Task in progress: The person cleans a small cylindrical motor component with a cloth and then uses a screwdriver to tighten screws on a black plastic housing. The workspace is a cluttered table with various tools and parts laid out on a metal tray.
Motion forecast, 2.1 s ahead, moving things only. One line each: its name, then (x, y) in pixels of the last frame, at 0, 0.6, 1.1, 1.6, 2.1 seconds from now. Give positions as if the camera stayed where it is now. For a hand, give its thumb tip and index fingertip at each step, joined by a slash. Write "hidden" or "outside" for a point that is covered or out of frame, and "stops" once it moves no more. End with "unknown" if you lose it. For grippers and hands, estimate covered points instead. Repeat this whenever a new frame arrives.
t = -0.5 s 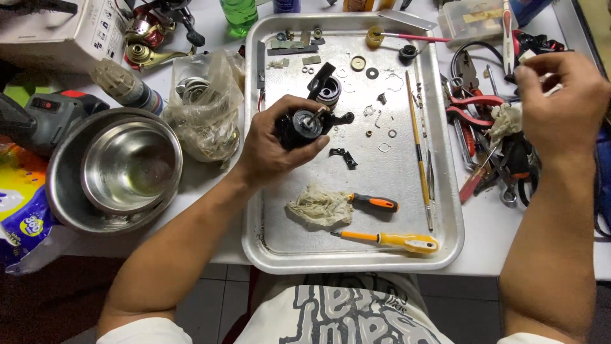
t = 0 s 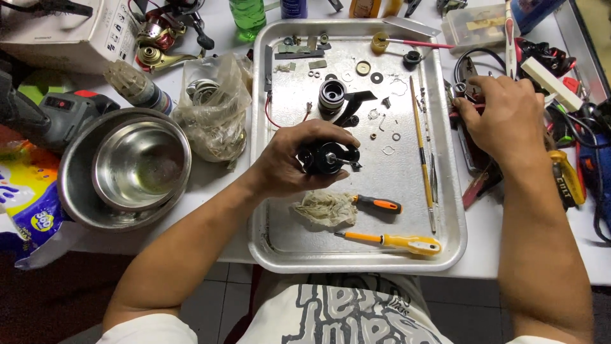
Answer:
red-handled pliers: (470, 102) (478, 109) (517, 93) hidden hidden
right hand: (458, 102)/(473, 78) (454, 113)/(475, 92) (504, 103)/(527, 88) (459, 108)/(486, 97) (460, 131)/(490, 133)

